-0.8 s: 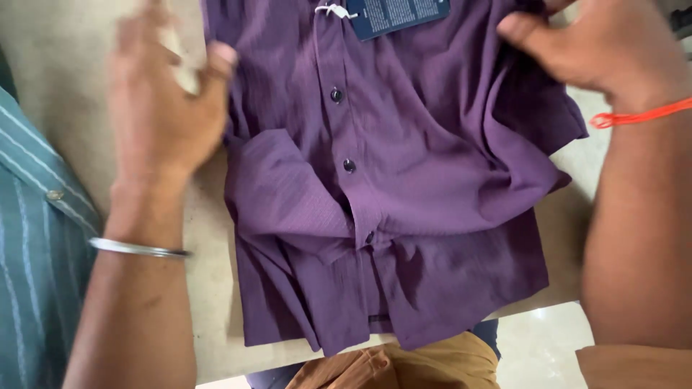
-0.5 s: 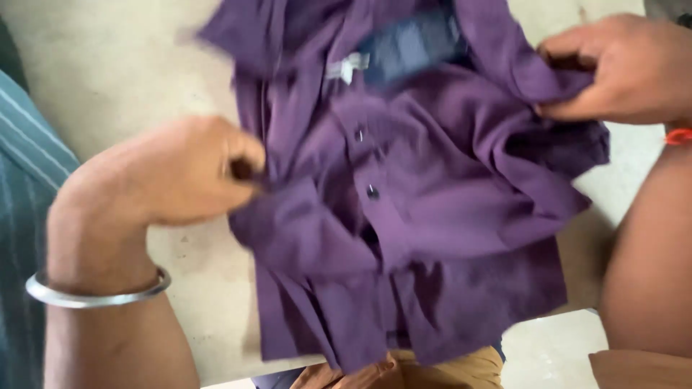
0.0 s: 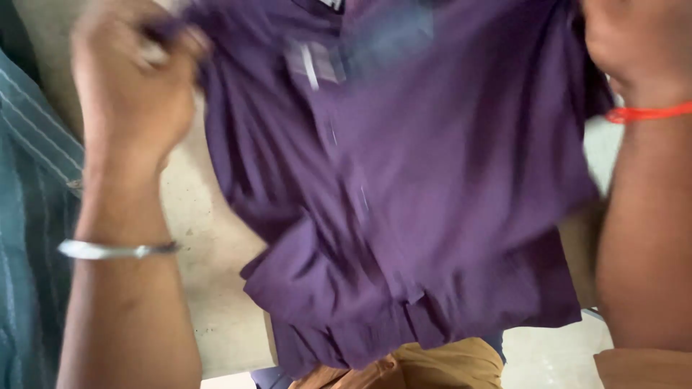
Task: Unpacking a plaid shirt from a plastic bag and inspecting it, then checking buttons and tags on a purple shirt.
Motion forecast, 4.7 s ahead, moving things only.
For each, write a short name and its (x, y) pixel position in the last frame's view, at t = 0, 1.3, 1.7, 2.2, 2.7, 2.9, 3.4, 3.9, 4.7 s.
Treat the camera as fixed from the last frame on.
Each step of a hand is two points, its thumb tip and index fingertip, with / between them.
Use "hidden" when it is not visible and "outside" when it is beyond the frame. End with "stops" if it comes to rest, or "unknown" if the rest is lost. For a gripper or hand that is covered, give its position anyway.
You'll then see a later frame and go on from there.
purple button-up shirt: (395, 151) (366, 142) (364, 142) (363, 143) (364, 144) (365, 143) (362, 145) (362, 146) (364, 154)
left hand: (216, 64)/(200, 50) (334, 220)/(323, 205) (330, 223)/(322, 208) (331, 200)/(320, 210) (333, 209)/(322, 200) (331, 208)/(320, 202) (327, 206)/(320, 201) (331, 206)/(327, 203) (338, 215)/(334, 213)
right hand: (569, 10)/(568, 9) (353, 232)/(385, 200) (356, 215)/(378, 195) (356, 216)/(371, 195) (349, 187)/(378, 187) (351, 189)/(381, 188) (354, 218)/(387, 206) (378, 202)/(389, 193) (363, 227)/(379, 208)

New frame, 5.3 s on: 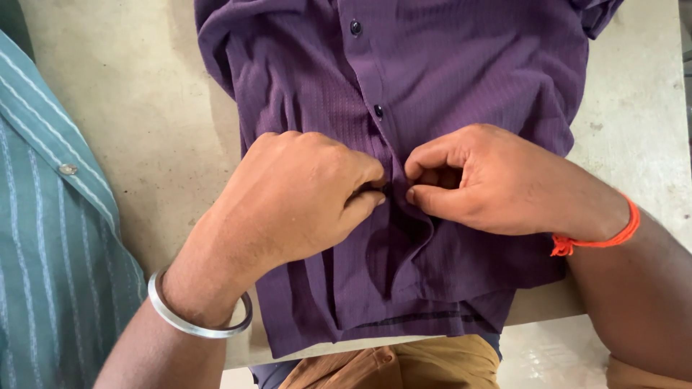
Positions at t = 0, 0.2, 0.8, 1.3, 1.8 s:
right hand: (405, 200)/(413, 203) (411, 195)/(414, 194) (387, 198)/(402, 185) (416, 188)/(431, 193) (415, 187)/(416, 186)

